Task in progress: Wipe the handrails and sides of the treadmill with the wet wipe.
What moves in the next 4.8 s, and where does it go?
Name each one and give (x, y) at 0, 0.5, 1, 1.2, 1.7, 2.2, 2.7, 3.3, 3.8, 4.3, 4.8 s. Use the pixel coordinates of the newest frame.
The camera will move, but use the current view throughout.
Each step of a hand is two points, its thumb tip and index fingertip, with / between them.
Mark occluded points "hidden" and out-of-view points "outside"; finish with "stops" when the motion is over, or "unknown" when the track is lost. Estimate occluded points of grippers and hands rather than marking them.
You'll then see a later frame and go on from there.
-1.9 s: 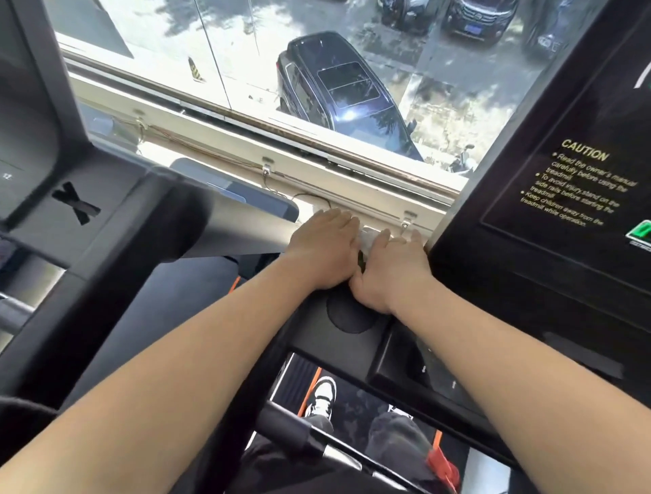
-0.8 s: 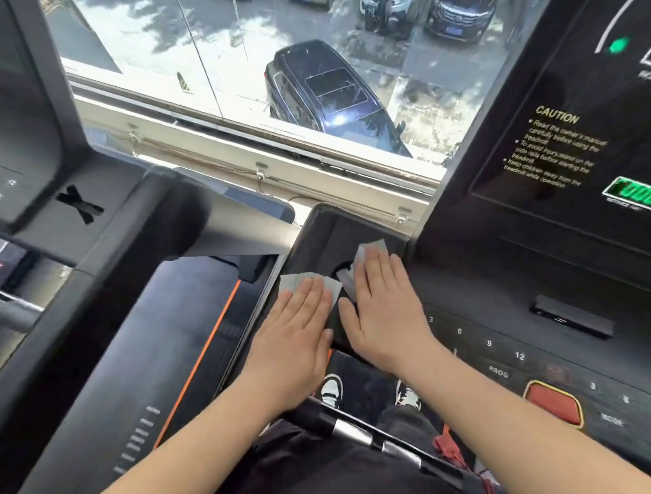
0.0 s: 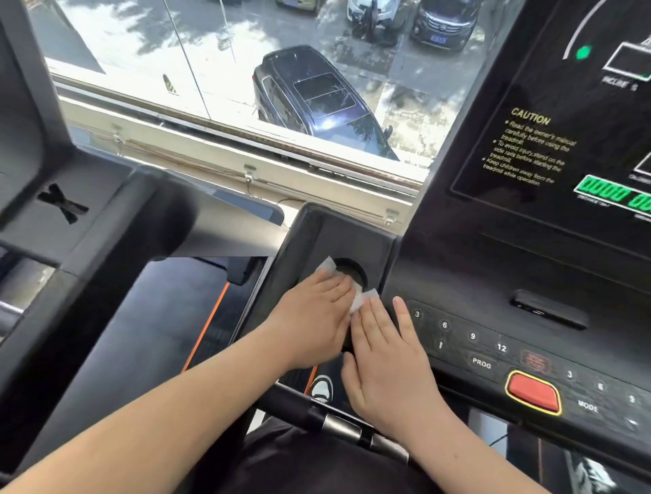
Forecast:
white wet wipe: (330, 270) (284, 286) (296, 293) (293, 308) (367, 367) (402, 383) (447, 412) (573, 458) outside outside outside
white wet wipe: (364, 299) (325, 287) (337, 325) (347, 343) (441, 379) (508, 415) (585, 455) outside outside outside outside
left hand: (346, 316)/(347, 288) (310, 331)/(302, 288) (321, 346)/(311, 293) (337, 353)/(309, 305) (429, 385)/(372, 353) (465, 374)/(424, 374) (487, 390)/(483, 388) (575, 471)/(607, 489) outside outside outside
right hand: (348, 352)/(364, 313) (318, 341)/(322, 291) (342, 390)/(336, 334) (370, 403)/(357, 353) (465, 442)/(452, 392) (530, 481)/(519, 422) outside/(594, 452) outside outside outside outside

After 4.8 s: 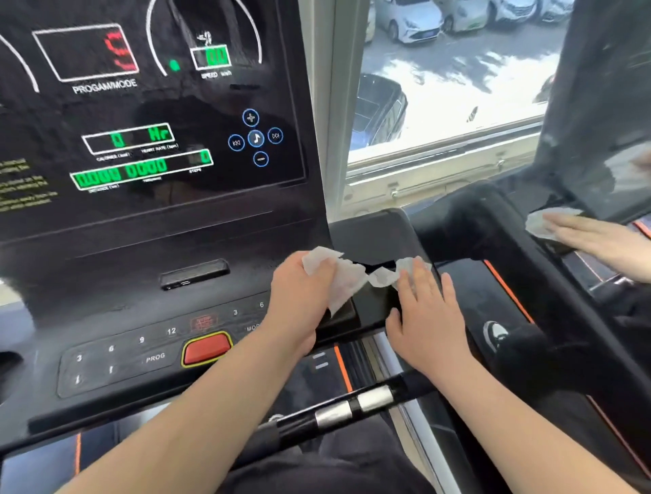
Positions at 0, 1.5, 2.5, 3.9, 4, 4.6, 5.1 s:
white wet wipe: (338, 275) (358, 239) (349, 211) (359, 246) (372, 252) (387, 278) (411, 296)
white wet wipe: (395, 272) (401, 232) (398, 222) (416, 262) (419, 266) (426, 282) (446, 306)
left hand: (336, 263)/(338, 259) (377, 283)/(369, 245) (378, 227)/(360, 212) (405, 310)/(372, 249) (412, 321)/(389, 262) (411, 320)/(383, 271) (428, 354)/(421, 311)
right hand: (399, 314)/(407, 275) (404, 265)/(390, 247) (400, 231)/(405, 220) (414, 296)/(411, 269) (421, 306)/(421, 277) (427, 298)/(439, 270) (445, 348)/(447, 313)

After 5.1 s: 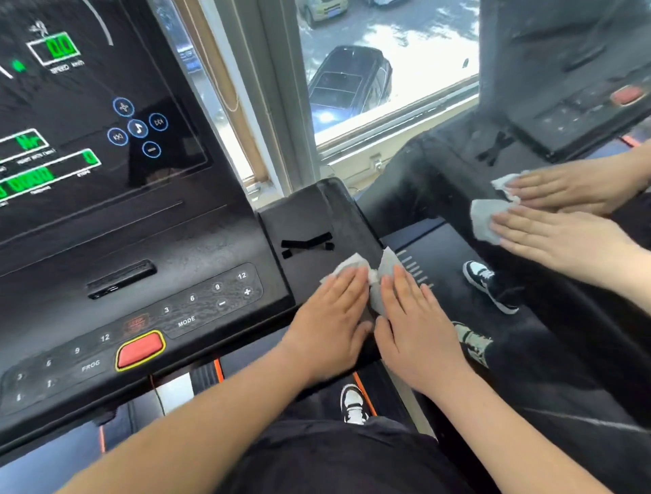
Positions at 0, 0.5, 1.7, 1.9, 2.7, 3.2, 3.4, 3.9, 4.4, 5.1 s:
white wet wipe: (348, 269) (401, 291) (524, 484) outside (429, 393) (401, 395) (435, 463) (438, 463) outside outside
white wet wipe: (384, 273) (433, 333) outside outside (495, 458) hidden hidden hidden outside outside
left hand: (368, 326)/(362, 282) (417, 348)/(428, 320) outside outside (476, 432)/(427, 386) (444, 398)/(406, 376) (487, 471)/(439, 441) (499, 487)/(471, 458) outside outside
right hand: (384, 317)/(390, 281) (427, 366)/(438, 355) outside outside (505, 488)/(479, 451) (470, 395)/(474, 425) (504, 461)/(504, 493) outside outside outside

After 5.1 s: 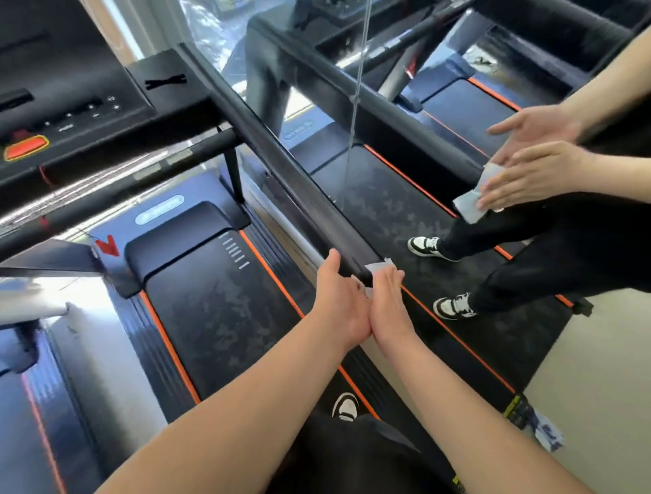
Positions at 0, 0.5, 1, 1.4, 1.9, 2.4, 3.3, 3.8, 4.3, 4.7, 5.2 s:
white wet wipe: (364, 290) (297, 252) (240, 219) (183, 168) (161, 147) (168, 146) (180, 144) (172, 147) (163, 151) (189, 143) (160, 144)
white wet wipe: (378, 269) (347, 244) (317, 187) (242, 122) (178, 145) (181, 134) (190, 97) (195, 150) (191, 134) (199, 103) (240, 86)
left hand: (338, 248)/(375, 269) (340, 234)/(346, 248) (239, 206)/(243, 205) (169, 154)/(183, 149) (161, 154)/(167, 151) (185, 167)/(182, 157) (172, 148)/(176, 146) (192, 163)/(188, 153) (159, 162)/(162, 155) (194, 142)/(196, 132) (212, 127)/(215, 139)
right hand: (375, 264)/(372, 259) (347, 256)/(354, 226) (286, 191)/(308, 190) (248, 121)/(242, 136) (187, 159)/(186, 147) (193, 131)/(194, 138) (194, 109)/(182, 108) (198, 153)/(204, 146) (207, 131)/(198, 133) (203, 73)/(195, 94) (244, 101)/(237, 94)

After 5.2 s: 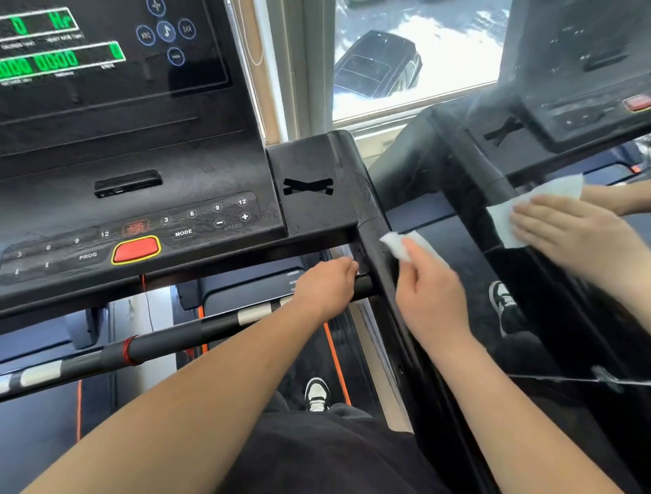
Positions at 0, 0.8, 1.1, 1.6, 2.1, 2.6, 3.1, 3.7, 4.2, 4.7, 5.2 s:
white wet wipe: (282, 292) (223, 284) (167, 315) (227, 321) (236, 340) (244, 359) (245, 336) (156, 346) (43, 376) (113, 348) (68, 340)
white wet wipe: (407, 245) (269, 294) (244, 336) (263, 310) (279, 321) (284, 341) (275, 328) (199, 312) (130, 362) (134, 347) (161, 305)
left hand: (347, 267)/(345, 282) (219, 267)/(217, 267) (180, 295)/(175, 294) (213, 344)/(228, 314) (256, 333)/(251, 314) (228, 365)/(243, 356) (226, 326)/(243, 326) (136, 351)/(151, 339) (17, 367)/(23, 360) (100, 357)/(112, 343) (58, 342)/(83, 327)
right hand: (407, 270)/(398, 251) (282, 298)/(285, 301) (222, 311)/(236, 318) (285, 325)/(274, 306) (263, 311)/(279, 306) (297, 351)/(285, 348) (281, 320)/(268, 318) (206, 311)/(192, 304) (162, 372)/(159, 338) (137, 361)/(151, 328) (166, 296)/(167, 301)

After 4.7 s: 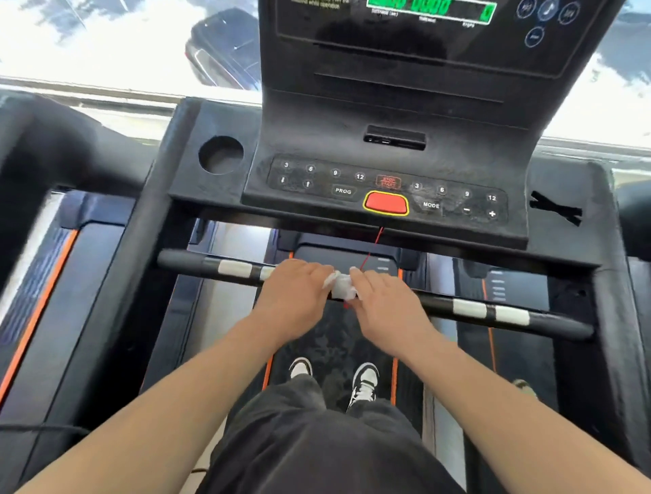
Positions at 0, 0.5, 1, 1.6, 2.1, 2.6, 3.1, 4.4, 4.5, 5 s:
white wet wipe: (331, 280) (315, 260) (350, 290) (340, 334) (377, 338) (383, 315) (366, 288) (255, 274) (260, 271) (239, 246)
white wet wipe: (346, 287) (412, 268) (370, 279) (369, 298) (412, 252) (385, 295) (436, 291) (279, 282) (277, 279) (296, 294)
left hand: (322, 283)/(328, 275) (311, 259)/(325, 253) (340, 296)/(349, 279) (331, 315)/(346, 319) (370, 320)/(376, 315) (379, 311)/(391, 297) (406, 314)/(390, 279) (242, 281)/(245, 255) (247, 287)/(248, 262) (235, 243)/(231, 259)
right hand: (353, 302)/(359, 276) (425, 263)/(418, 266) (385, 295)/(384, 295) (396, 324)/(376, 302) (428, 269)/(415, 259) (406, 305)/(383, 289) (460, 286)/(445, 299) (298, 303)/(299, 276) (283, 296)/(294, 273) (278, 260)/(293, 279)

